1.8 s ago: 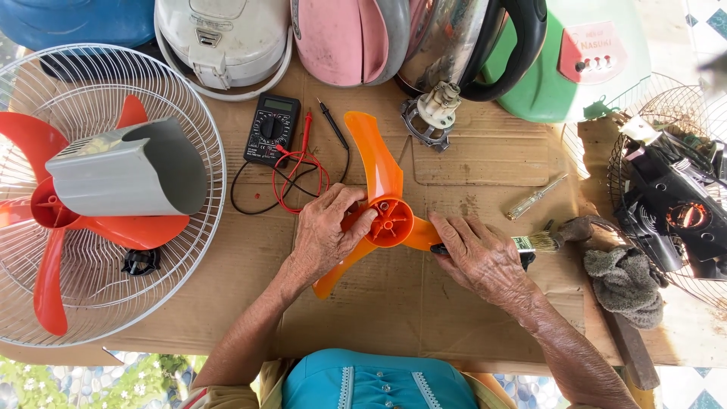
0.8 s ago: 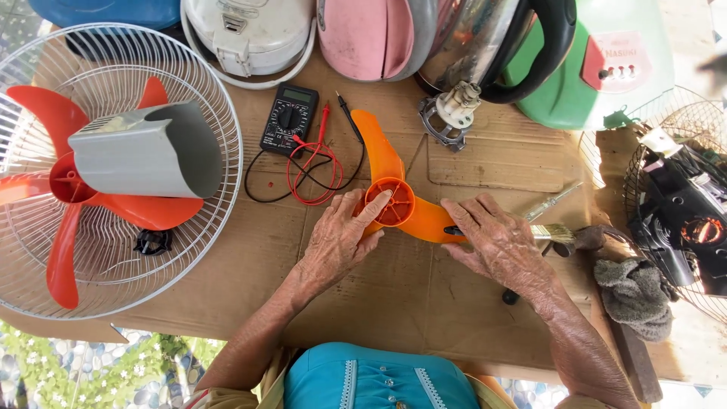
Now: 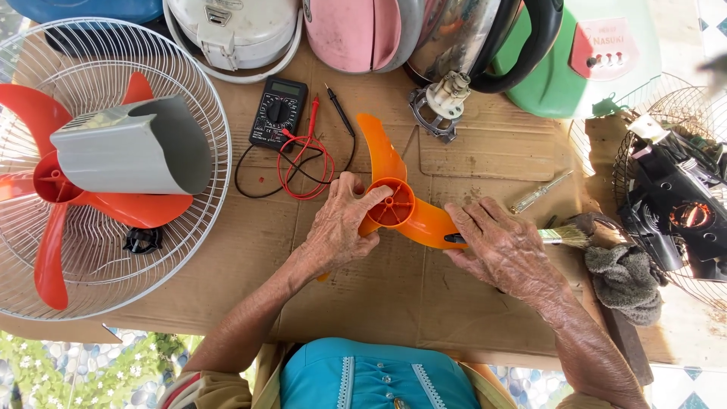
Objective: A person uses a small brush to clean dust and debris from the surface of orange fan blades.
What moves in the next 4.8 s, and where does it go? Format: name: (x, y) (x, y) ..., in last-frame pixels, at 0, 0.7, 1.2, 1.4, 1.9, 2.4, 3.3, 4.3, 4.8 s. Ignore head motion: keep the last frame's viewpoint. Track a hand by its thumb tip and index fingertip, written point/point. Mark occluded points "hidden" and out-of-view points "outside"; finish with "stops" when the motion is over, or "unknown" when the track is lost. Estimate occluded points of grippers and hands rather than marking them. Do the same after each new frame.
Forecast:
orange three-blade fan propeller: (389, 202) (402, 193) (382, 192) (384, 194) (410, 201) (412, 175) (419, 135) (421, 123) (419, 135)
small black-handled paintbrush: (517, 236) (542, 231) (444, 125) (362, 111) (396, 104) (457, 72) (467, 149) (476, 150) (555, 120)
left hand: (373, 237)/(391, 192) (388, 200)/(391, 173) (388, 184)/(395, 178) (377, 183)/(402, 181) (365, 180)/(381, 188) (403, 154)/(413, 150) (405, 104)/(424, 94) (382, 83)/(428, 87) (383, 86)/(426, 98)
right hand: (454, 247)/(451, 211) (467, 238)/(470, 202) (388, 206)/(375, 163) (328, 190)/(319, 150) (352, 164)/(366, 132) (427, 79)/(421, 70) (463, 152)/(463, 143) (467, 145)/(468, 148) (550, 116)/(547, 114)

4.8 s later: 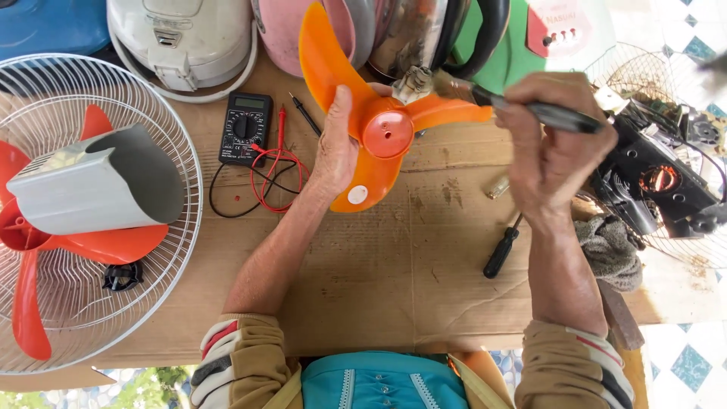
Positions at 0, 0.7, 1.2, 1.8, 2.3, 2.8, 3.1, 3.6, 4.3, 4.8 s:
orange three-blade fan propeller: (386, 133) (384, 137) (378, 128) (374, 120) (378, 129) (385, 137) (383, 137) (384, 135) (378, 130) (366, 121)
small black-handled paintbrush: (513, 106) (494, 153) (470, 164) (452, 174) (454, 189) (486, 154) (477, 170) (474, 157) (487, 135) (440, 175)
left hand: (343, 89)/(389, 95) (343, 92)/(393, 95) (335, 86)/(383, 86) (325, 84)/(373, 78) (333, 83)/(382, 86) (345, 89)/(395, 97) (343, 90)/(392, 99) (343, 92)/(388, 98) (334, 88)/(383, 93) (318, 81)/(362, 81)
right hand: (507, 102)/(505, 100) (533, 148)/(498, 157) (471, 145)/(466, 162) (455, 156)/(452, 176) (448, 178)/(457, 195) (495, 156)/(481, 167) (480, 167)/(476, 180) (473, 163)/(467, 161) (485, 154)/(472, 148) (443, 173)/(434, 180)

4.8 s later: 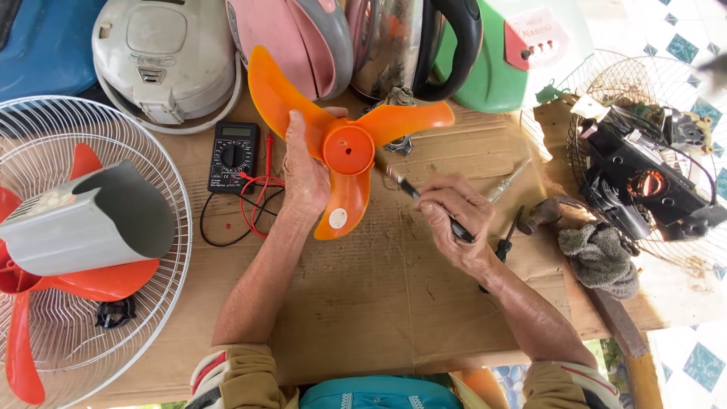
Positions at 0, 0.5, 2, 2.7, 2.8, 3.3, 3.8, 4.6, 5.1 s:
small black-handled paintbrush: (423, 201) (424, 209) (453, 174) (504, 159) (489, 149) (475, 157) (437, 180) (426, 184) (409, 226)
left hand: (297, 116)/(341, 112) (293, 116)/(339, 113) (298, 112)/(335, 108) (290, 110)/(338, 109) (291, 110)/(340, 110) (296, 118)/(339, 116) (308, 115)/(361, 123) (302, 118)/(354, 121) (305, 118)/(346, 113)
right hand: (424, 200)/(418, 206) (427, 206)/(421, 217) (476, 171)/(460, 179) (515, 143)/(497, 164) (501, 139)/(490, 159) (474, 158)/(463, 167) (436, 173)/(430, 187) (424, 201)/(421, 197) (401, 247)/(403, 239)

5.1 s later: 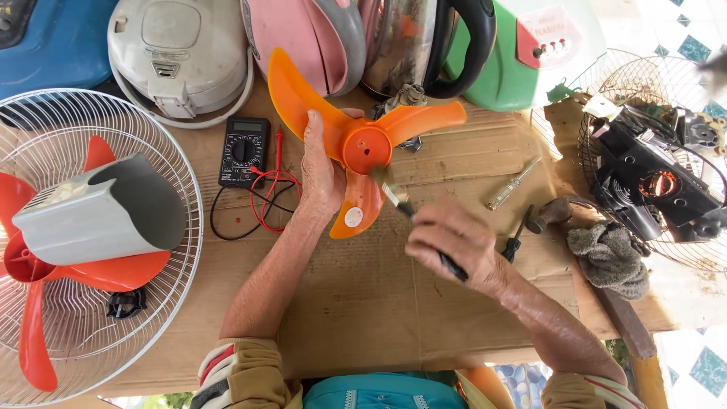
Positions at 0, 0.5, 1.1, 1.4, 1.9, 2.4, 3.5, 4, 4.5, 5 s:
orange three-blade fan propeller: (366, 150) (379, 152) (377, 142) (372, 140) (378, 139) (377, 144) (375, 142) (385, 149) (397, 177) (404, 174)
small black-handled paintbrush: (418, 223) (406, 218) (421, 219) (454, 201) (426, 215) (460, 200) (420, 227) (461, 229) (463, 188) (448, 215)
left hand: (315, 115)/(355, 111) (336, 124)/(365, 117) (336, 127)/(352, 119) (336, 126)/(349, 114) (339, 129)/(342, 104) (346, 128)/(341, 100) (353, 134)/(341, 102) (349, 132)/(365, 107) (371, 145)/(403, 128) (377, 145)/(409, 134)
right hand: (411, 243)/(413, 235) (396, 241)/(398, 233) (416, 233)/(414, 226) (450, 215)/(449, 212) (419, 245)/(418, 236) (441, 226)/(443, 218) (415, 256)/(414, 249) (463, 248)/(458, 243) (446, 203)/(448, 202) (431, 229)/(432, 227)

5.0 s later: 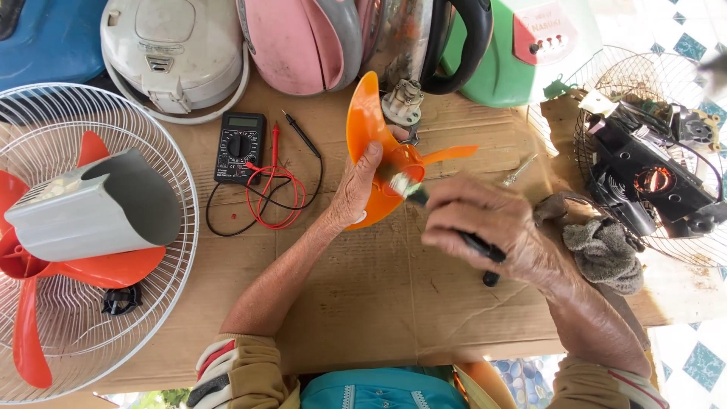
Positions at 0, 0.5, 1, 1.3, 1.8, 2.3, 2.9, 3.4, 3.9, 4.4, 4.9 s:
orange three-blade fan propeller: (400, 170) (393, 174) (399, 191) (404, 196) (413, 211) (400, 209) (465, 197) (460, 220) (484, 189) (401, 146) (399, 167)
small black-handled paintbrush: (443, 211) (436, 245) (487, 187) (521, 178) (453, 150) (470, 200) (527, 192) (527, 215) (550, 193) (449, 186) (606, 212)
left hand: (373, 141)/(405, 131) (372, 143)/(400, 136) (385, 145)/(420, 142) (411, 151)/(423, 181) (406, 164)/(428, 186) (371, 157)/(402, 170) (348, 165)/(360, 142) (349, 167)/(369, 136) (325, 142)/(336, 113) (385, 138)/(391, 119) (400, 183)/(400, 149)
right hand: (426, 225)/(428, 223) (420, 271)/(430, 265) (477, 180)/(479, 198) (496, 145)/(491, 145) (412, 147)/(425, 115) (421, 205)/(408, 180) (493, 188)/(485, 178) (489, 209)/(483, 199) (511, 193)/(507, 174) (423, 168)/(444, 155) (713, 169)/(682, 200)

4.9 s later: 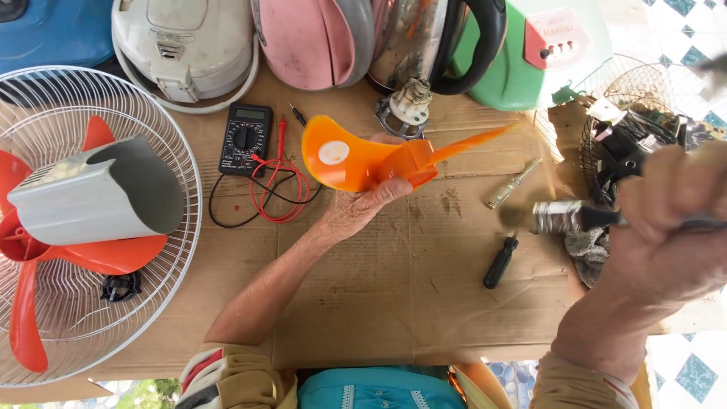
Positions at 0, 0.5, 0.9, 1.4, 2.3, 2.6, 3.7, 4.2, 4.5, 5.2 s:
orange three-blade fan propeller: (407, 165) (406, 181) (394, 179) (386, 174) (377, 180) (368, 181) (347, 178) (348, 181) (359, 184) (345, 174)
small black-handled paintbrush: (613, 218) (538, 134) (506, 153) (609, 172) (501, 197) (487, 178) (526, 184) (497, 173) (468, 195) (426, 234)
left hand: (407, 180)/(409, 147) (406, 192)/(408, 164) (386, 159)/(392, 144) (388, 136)/(381, 151) (377, 145)/(367, 154) (365, 150)/(356, 158) (345, 153)/(346, 156) (343, 157)/(343, 157) (354, 164)/(350, 157) (326, 153)/(334, 153)
right hand: (725, 180)/(691, 210) (627, 81)/(572, 109) (529, 101)/(507, 138) (725, 138)/(645, 143) (500, 203)/(498, 195) (483, 182)/(484, 185) (543, 168)/(531, 182) (503, 176)/(496, 180) (475, 200)/(466, 202) (426, 234)/(424, 235)

